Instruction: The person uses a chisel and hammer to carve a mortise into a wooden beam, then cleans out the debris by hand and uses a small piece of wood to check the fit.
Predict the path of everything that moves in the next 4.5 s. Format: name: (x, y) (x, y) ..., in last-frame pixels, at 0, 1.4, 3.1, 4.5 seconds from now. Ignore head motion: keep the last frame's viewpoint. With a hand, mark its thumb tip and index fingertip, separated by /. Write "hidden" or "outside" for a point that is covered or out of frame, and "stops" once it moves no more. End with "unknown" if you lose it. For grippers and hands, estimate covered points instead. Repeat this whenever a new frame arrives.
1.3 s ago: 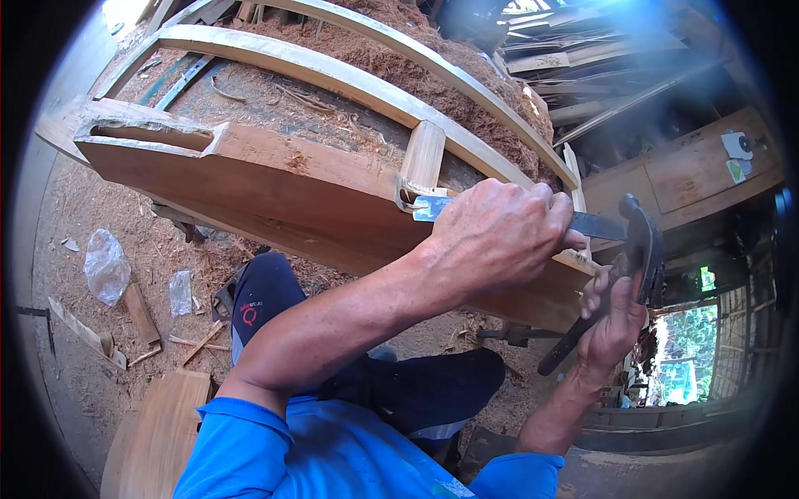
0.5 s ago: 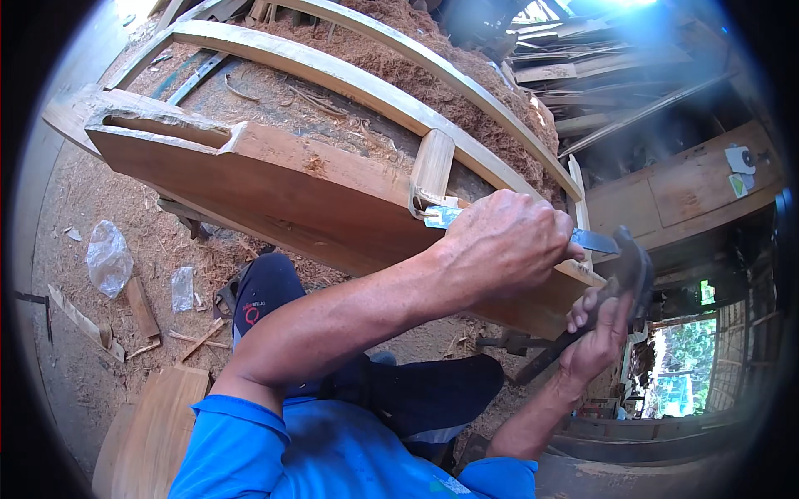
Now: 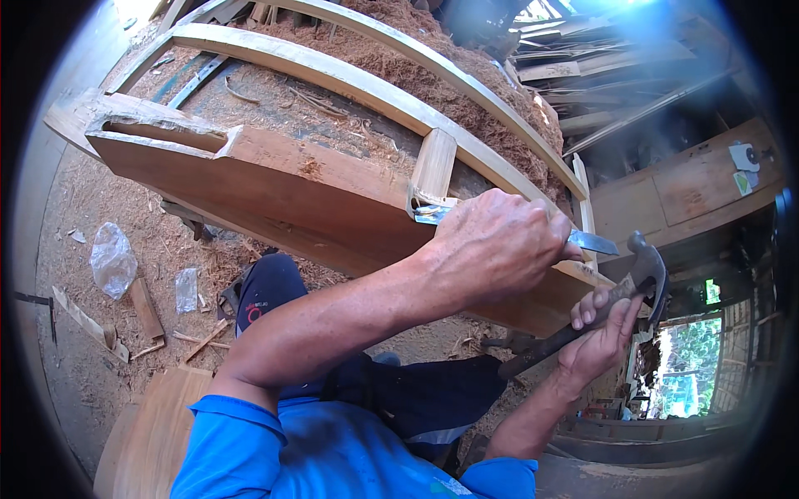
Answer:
flat steel chisel: (517, 227) (372, 68) (436, 69) (465, 194)
claw hammer: (599, 312) (707, 169) hidden (600, 350)
left hand: (569, 254)/(529, 236) (402, 137)/(400, 88) (426, 138)/(432, 98) (420, 203)/(422, 185)
right hand: (622, 302)/(631, 270) (727, 157)/(727, 102) unknown

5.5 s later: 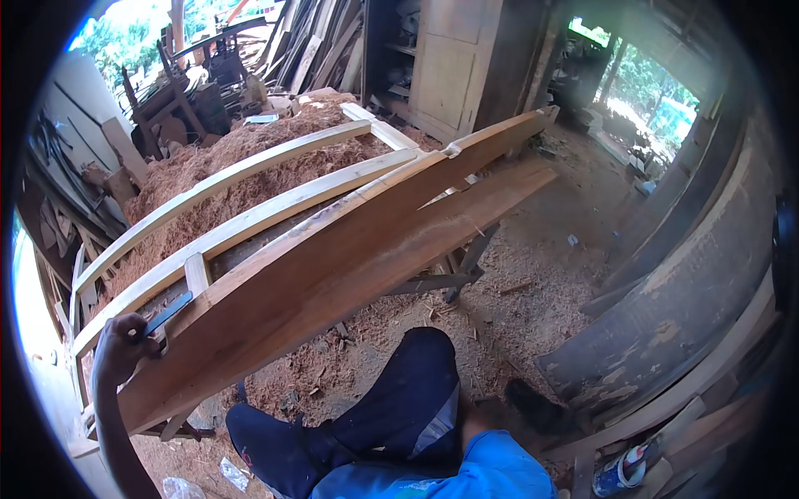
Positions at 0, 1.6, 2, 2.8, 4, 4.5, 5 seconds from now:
flat steel chisel: (162, 317) (180, 317) (179, 303) (191, 303) (192, 305) (196, 307) (190, 314)
reddish wooden beam with mortises: (318, 262) (318, 262) (273, 363) (261, 372) (237, 370) (223, 368) (213, 364)
left hand: (148, 341)/(143, 336) (141, 399)/(108, 347) (160, 422)/(124, 397) (147, 406)/(117, 396) (149, 408)/(118, 397) (150, 410)/(116, 395) (153, 413)/(119, 397)
right hand: (451, 375)/(454, 371) (202, 311)/(170, 312) (192, 292)/(171, 294) (211, 293)/(175, 299) (208, 292)/(176, 304) (214, 295)/(181, 306) (213, 300)/(175, 318)

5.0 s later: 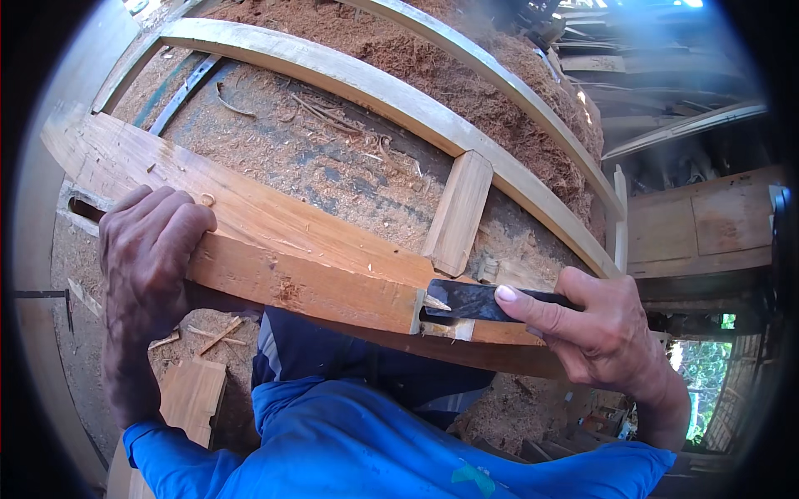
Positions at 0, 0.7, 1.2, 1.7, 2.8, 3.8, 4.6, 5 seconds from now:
flat steel chisel: (506, 303) (637, 293) (614, 318) (559, 262) (246, 236) (295, 219) (317, 227) (297, 233)
reddish wooden beam with mortises: (406, 309) (454, 346) (460, 335) stops
left hand: (246, 299)/(194, 232) (401, 337)/(422, 268) (418, 291)/(407, 280) (506, 322)/(463, 248) (387, 282)/(369, 245) (392, 281)/(366, 251) (389, 287)/(362, 243) (376, 289)/(347, 259)
right hand: (548, 334)/(498, 298) (641, 329)/(667, 276) (613, 344)/(640, 309) (613, 268)/(589, 215) (142, 227)/(156, 215) (185, 199)/(214, 187) (201, 212)/(224, 175) (198, 228)/(211, 203)

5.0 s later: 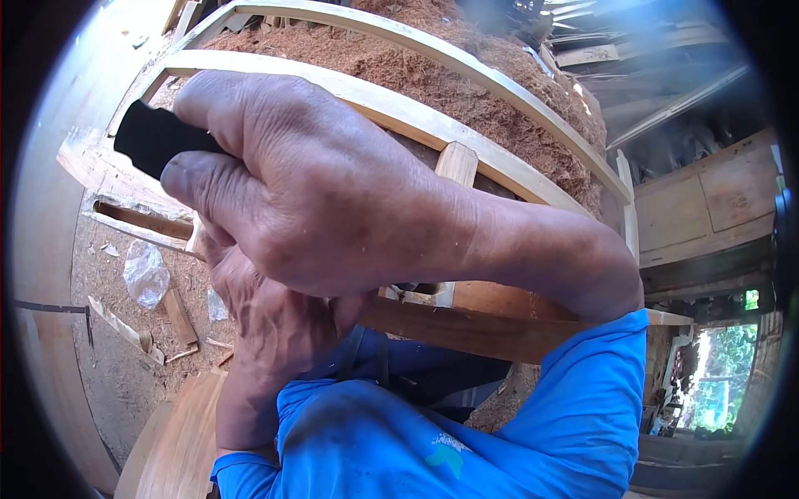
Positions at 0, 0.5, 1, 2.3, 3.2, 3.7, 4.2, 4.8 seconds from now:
flat steel chisel: (262, 200) (253, 217) (318, 188) (666, 350) (609, 325) (627, 332) (601, 330) (588, 329)
reddish wooden beam with mortises: (443, 314) (443, 314) (443, 314) (516, 315) (458, 325) stops
left hand: (357, 270)/(329, 244) (370, 285)/(322, 239) (423, 318)/(344, 242) (499, 320)/(477, 279) (602, 337)/(578, 328) (617, 343)/(584, 331) (592, 352)/(561, 324) (605, 343)/(569, 319)
right hand: (187, 190)/(200, 181) (190, 207)/(208, 194) (203, 115)/(223, 148) (719, 345)/(721, 329) (660, 304)/(666, 299) (687, 321)/(692, 314) (656, 326)/(659, 316) (681, 310)/(672, 305)

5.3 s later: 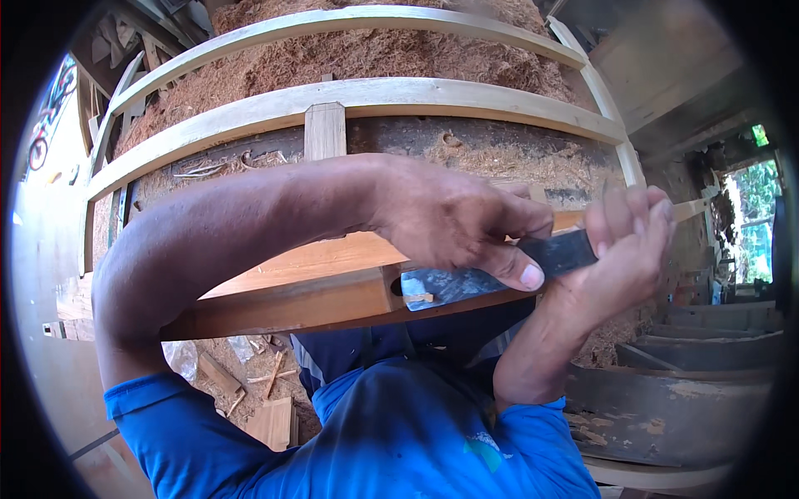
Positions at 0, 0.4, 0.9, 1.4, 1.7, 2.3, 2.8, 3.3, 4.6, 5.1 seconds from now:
flat steel chisel: (524, 262) (543, 276) (257, 264) (286, 345) (210, 234) (675, 207) (241, 289) (239, 310) hidden (160, 367)
left hand: (545, 290)/(507, 261) (523, 311)/(500, 266) (422, 288)/(358, 259) (408, 302)/(351, 271) (393, 311)/(372, 261) (400, 337)/(399, 308) (308, 342)/(263, 316) (329, 323)/(322, 288) (320, 322)/(323, 304) (338, 365)/(261, 313)
right hand: (667, 198)/(647, 190) (701, 262)/(697, 180) unknown

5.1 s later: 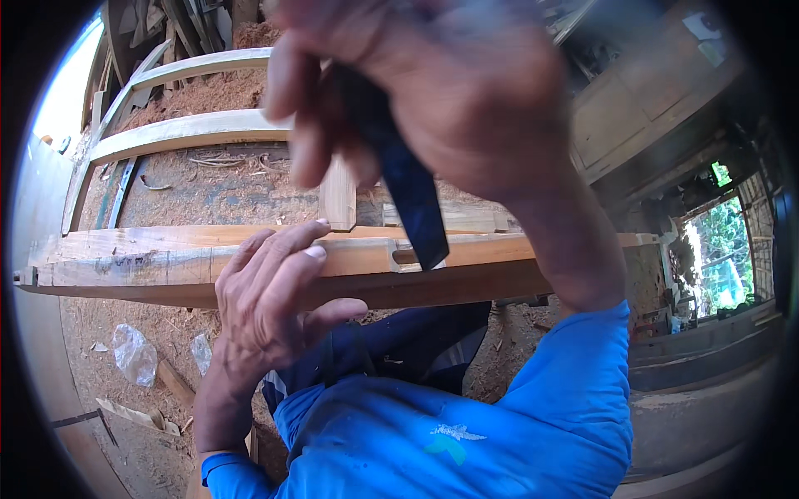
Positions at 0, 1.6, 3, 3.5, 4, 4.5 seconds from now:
flat steel chisel: (387, 143) (532, 205) (501, 205) (487, 216) (537, 208) (581, 192)
left hand: (362, 303)/(328, 230) (295, 305)/(283, 257) (480, 235)/(436, 227) (464, 242)/(429, 232) (426, 235)/(433, 220) (387, 277)/(398, 256)
right hand: outside/(258, 3) (618, 115)/(602, 84) (611, 145)/(581, 140) (595, 154)/(567, 152) (638, 170)/(619, 157) (689, 155)/(666, 139)

